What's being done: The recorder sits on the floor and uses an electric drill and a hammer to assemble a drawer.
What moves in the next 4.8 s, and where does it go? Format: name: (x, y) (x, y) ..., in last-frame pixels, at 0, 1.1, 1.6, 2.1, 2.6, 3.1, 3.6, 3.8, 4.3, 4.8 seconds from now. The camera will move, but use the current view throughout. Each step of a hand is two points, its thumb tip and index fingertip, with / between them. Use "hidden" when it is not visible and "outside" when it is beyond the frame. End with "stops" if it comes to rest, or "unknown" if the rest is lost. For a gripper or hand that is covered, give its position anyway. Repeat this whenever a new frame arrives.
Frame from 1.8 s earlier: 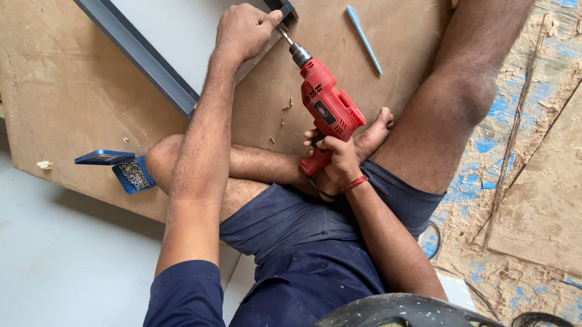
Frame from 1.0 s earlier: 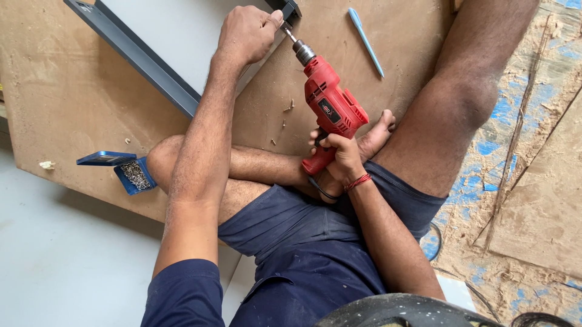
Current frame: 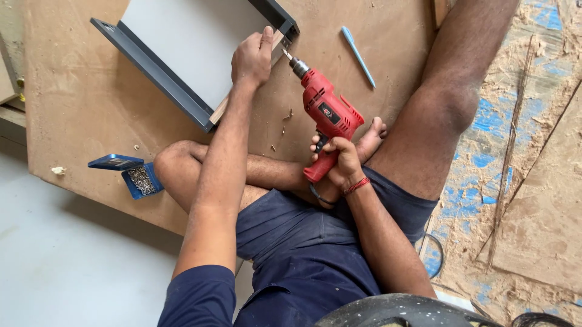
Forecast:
red electric drill: (328, 109) (334, 115) (329, 111) (324, 107) (303, 91) (330, 125) (325, 126) (326, 125) stops
white drawer with dark grey metal sides: (195, 45) (190, 27) (183, 31) (181, 31) (177, 28) (188, 52) (192, 52) (190, 52) (194, 52) (196, 55)
left hand: (270, 31)/(266, 51) (243, 95)/(240, 79) (258, 90)/(260, 69) (259, 90)/(260, 70) (258, 89)/(258, 66) (265, 96)/(262, 74) (289, 75)/(273, 52) (290, 74)/(272, 53) (284, 79)/(273, 49) (278, 77)/(269, 43)

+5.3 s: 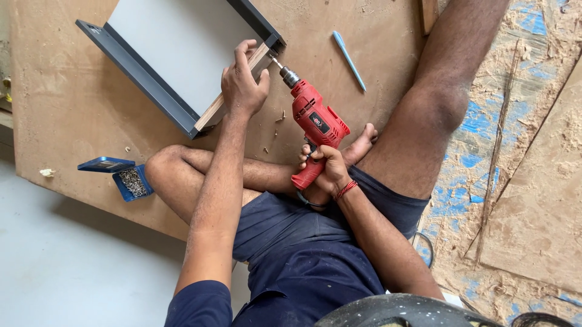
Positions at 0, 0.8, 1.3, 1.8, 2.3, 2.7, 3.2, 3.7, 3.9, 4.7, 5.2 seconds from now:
red electric drill: (317, 119) (317, 120) (318, 120) (320, 118) (321, 119) (320, 118) (321, 114) (322, 111) stops
left hand: (263, 73)/(250, 41) (266, 58)/(279, 51) (268, 58)/(279, 51) (271, 59)/(280, 53) (273, 59)/(280, 54) (269, 59)/(278, 54) (268, 59)/(278, 49) (251, 50)/(253, 51) (263, 22)/(251, 53) (263, 24)/(260, 38) (259, 26)/(260, 40)
right hand: (315, 154)/(307, 138) (315, 155)/(306, 141) (317, 154)/(307, 138) (320, 155)/(309, 136) (320, 155)/(311, 131) (319, 154)/(312, 129) (323, 151)/(315, 125) (324, 147)/(315, 127) stops

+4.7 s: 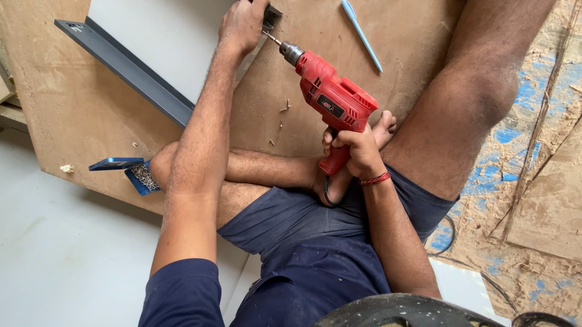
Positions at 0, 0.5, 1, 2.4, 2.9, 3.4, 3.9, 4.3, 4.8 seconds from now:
red electric drill: (335, 97) (335, 97) (331, 96) (326, 94) (328, 97) (330, 94) (337, 88) (350, 96) (342, 104)
white drawer with dark grey metal sides: (166, 42) (166, 43) (164, 46) (165, 43) (170, 34) (173, 44) (175, 56) (183, 91) (183, 91)
small metal screw: (272, 143) (272, 143) (272, 143) (272, 143) (272, 143) (272, 143) (272, 143) (272, 143) (265, 130)
left hand: outside/(258, 10) outside/(258, 12) (257, 2)/(258, 15) (258, 1)/(258, 6) (243, 26)/(243, 24) (252, 72)/(242, 38) (260, 69)/(247, 35) (257, 59)/(258, 36) (291, 116)/(286, 113)
right hand: (337, 140)/(326, 119) (338, 139)/(327, 116) (335, 137)/(325, 114) (328, 136)/(318, 112) (331, 139)/(319, 114) (331, 134)/(322, 118) (339, 131)/(328, 112) (343, 139)/(336, 113) (340, 146)/(332, 121)

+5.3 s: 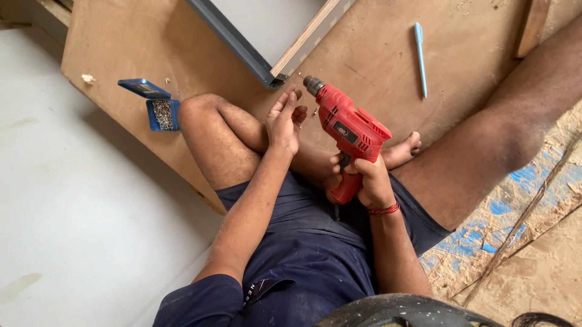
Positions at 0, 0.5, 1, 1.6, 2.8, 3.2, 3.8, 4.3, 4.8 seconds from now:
red electric drill: (349, 127) (341, 135) (339, 142) (308, 153) (314, 142) (320, 139) (323, 134) stops
white drawer with dark grey metal sides: (268, 25) (268, 25) (268, 25) (268, 25) (261, 38) (262, 41) (265, 43) stops
small metal screw: (296, 93) (288, 89) (294, 93) (285, 82) (278, 75) (279, 75) (276, 77) (277, 76) hidden
left hand: (293, 94)/(295, 87) (278, 91)/(284, 90) (281, 89)/(292, 87) (280, 85)/(292, 83) (281, 56)/(287, 56) (279, 60)/(284, 54) stops
right hand: (352, 168)/(341, 144) (348, 175)/(334, 152) (343, 179)/(338, 156) (329, 178)/(318, 133) (340, 157)/(321, 127) (346, 151)/(327, 120) (344, 138)/(329, 114) stops

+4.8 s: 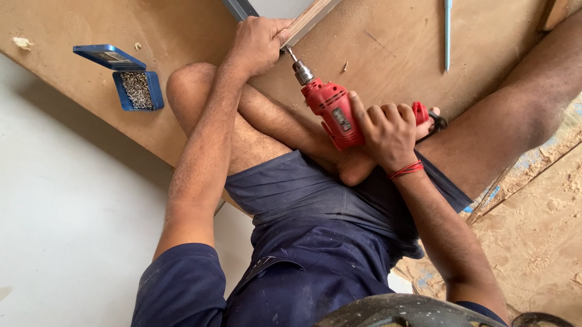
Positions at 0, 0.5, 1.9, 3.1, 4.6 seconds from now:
red electric drill: (338, 116) (331, 117) (364, 103) (375, 86) (375, 86)
white drawer with dark grey metal sides: (280, 9) outside outside outside outside
left hand: (287, 32)/(293, 21) (277, 29)/(293, 19) outside outside outside
right hand: (365, 118)/(354, 90) (360, 127)/(346, 101) (392, 124)/(381, 90) (303, 101)/(313, 81) (357, 49)/(344, 51)

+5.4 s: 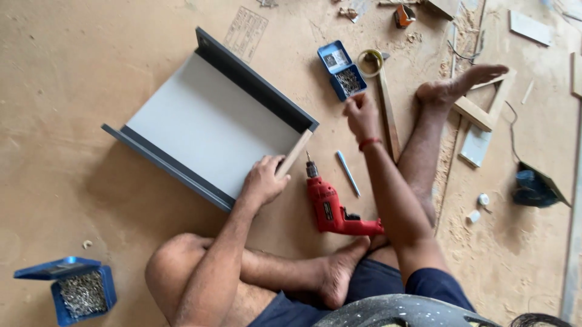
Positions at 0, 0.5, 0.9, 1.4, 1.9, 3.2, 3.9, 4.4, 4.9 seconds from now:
white drawer with dark grey metal sides: (214, 125) (213, 137) (216, 135) (213, 135) (216, 131) (147, 152) (181, 119) (184, 123) (185, 116)
left hand: (287, 177)/(280, 157) (289, 195)/(279, 167) (288, 194)/(281, 170) (286, 194)/(283, 170) (289, 176)/(279, 165) (275, 233)/(263, 224) (184, 193)/(182, 194) (173, 197)/(178, 181) (265, 200)/(269, 183)
right hand: (349, 99)/(349, 100) (312, 53)/(308, 47) (274, 24)/(276, 23) (314, 68)/(314, 81) (393, 200)/(383, 200) (271, 195)/(258, 194) (280, 138)/(275, 139) (295, 183)/(289, 187) (307, 222)/(304, 223)

